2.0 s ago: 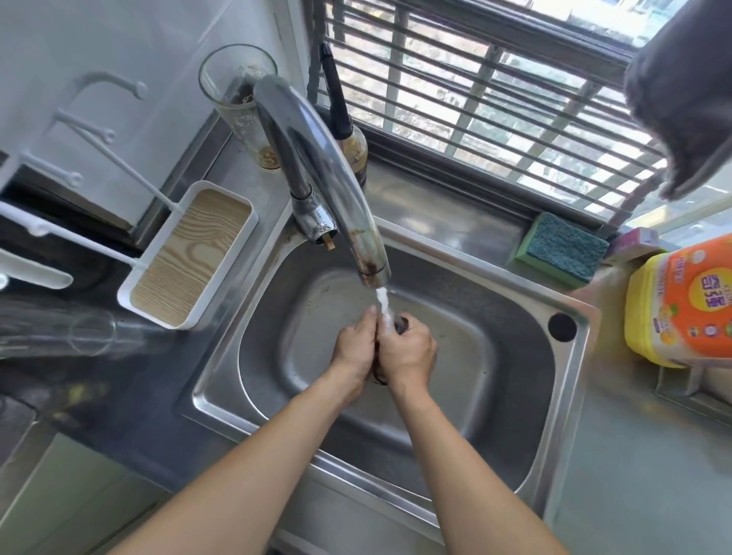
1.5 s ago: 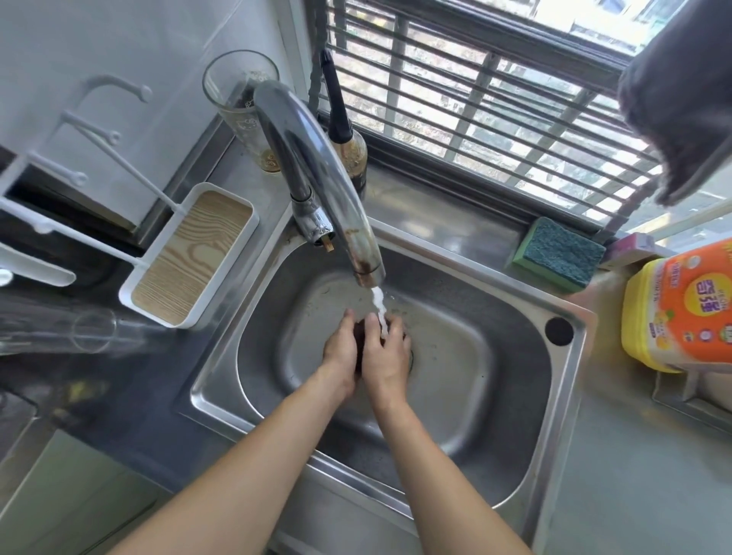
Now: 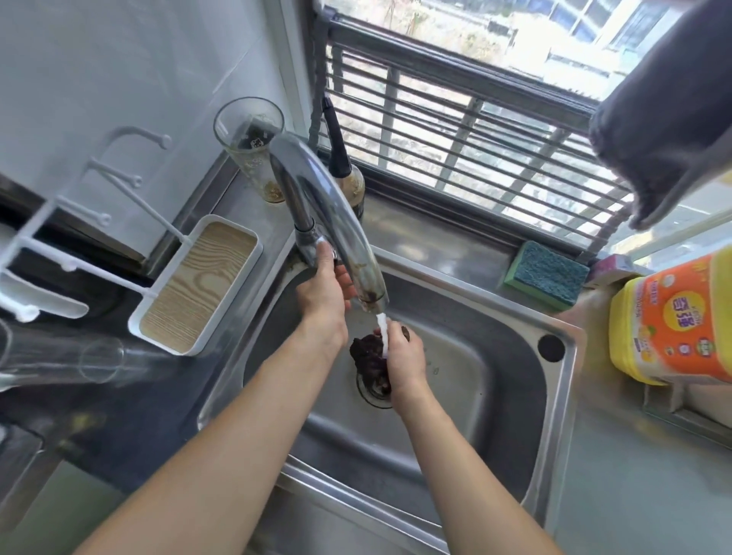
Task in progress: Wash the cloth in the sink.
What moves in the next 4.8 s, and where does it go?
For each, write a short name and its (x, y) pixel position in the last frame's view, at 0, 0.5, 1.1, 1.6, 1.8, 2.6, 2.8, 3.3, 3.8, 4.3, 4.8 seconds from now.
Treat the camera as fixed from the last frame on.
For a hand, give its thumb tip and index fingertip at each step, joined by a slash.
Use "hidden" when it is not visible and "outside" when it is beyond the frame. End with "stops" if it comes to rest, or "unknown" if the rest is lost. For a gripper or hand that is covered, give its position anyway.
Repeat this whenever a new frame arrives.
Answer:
dark brown cloth: (371, 362) (374, 364) (373, 356) (374, 363) (373, 370) (371, 379) (375, 384) (379, 384) (377, 408) (369, 389) (361, 403)
left hand: (324, 267)/(347, 269) (367, 324)/(381, 307) (378, 375)/(383, 356) (389, 404)/(390, 367) (366, 375)/(359, 361) (354, 371)/(356, 369) (369, 397)/(359, 395) (387, 395)/(378, 398) (358, 382)/(372, 374) (359, 397)/(356, 397) (353, 439)/(348, 425)
right hand: (387, 324)/(376, 334) (390, 319)/(378, 336) (391, 383)/(376, 328) (387, 372)/(374, 347) (404, 354)/(380, 352) (370, 394)/(376, 386) (381, 386)/(381, 377) (383, 394)/(391, 377) (354, 427)/(359, 428) (374, 391)/(377, 379) (375, 413)/(375, 396)

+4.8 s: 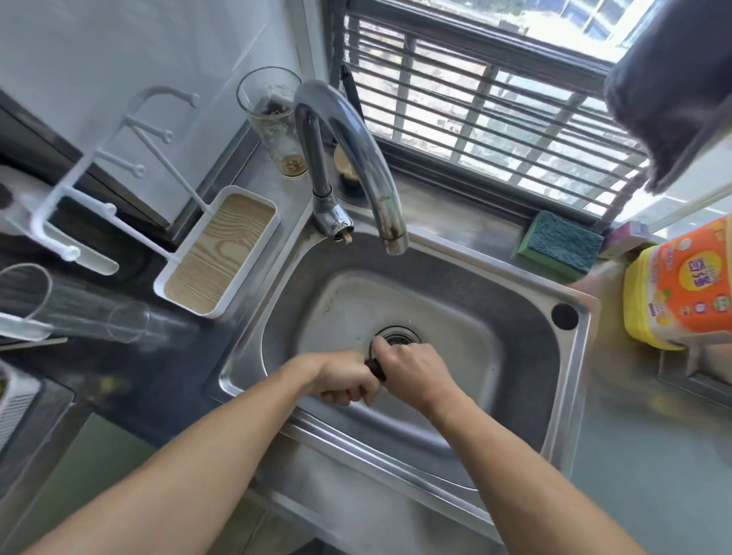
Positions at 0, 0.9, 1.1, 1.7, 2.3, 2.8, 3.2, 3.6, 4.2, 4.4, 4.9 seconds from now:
dark brown cloth: (375, 368) (396, 334) (412, 342) (433, 341) (429, 337) (411, 340) (401, 347) (399, 337) (403, 333) (414, 332) (455, 349)
left hand: (368, 400)/(364, 386) (384, 354)/(369, 343) (406, 351)/(408, 337) (407, 334)/(415, 368) (375, 307)/(385, 311) (350, 306)/(332, 305) (318, 285)/(302, 308) (340, 322)/(332, 324) (402, 322)/(394, 332) (397, 305)/(412, 306) (425, 333)/(439, 334)
right hand: (388, 381)/(388, 364) (425, 317)/(420, 337) (423, 315)/(419, 326) (460, 303)/(451, 305) (480, 336)/(474, 316) (482, 333)/(484, 331) (521, 346)/(497, 323) (466, 346)/(476, 357) (429, 365)/(403, 353) (456, 331)/(418, 361) (506, 342)/(501, 337)

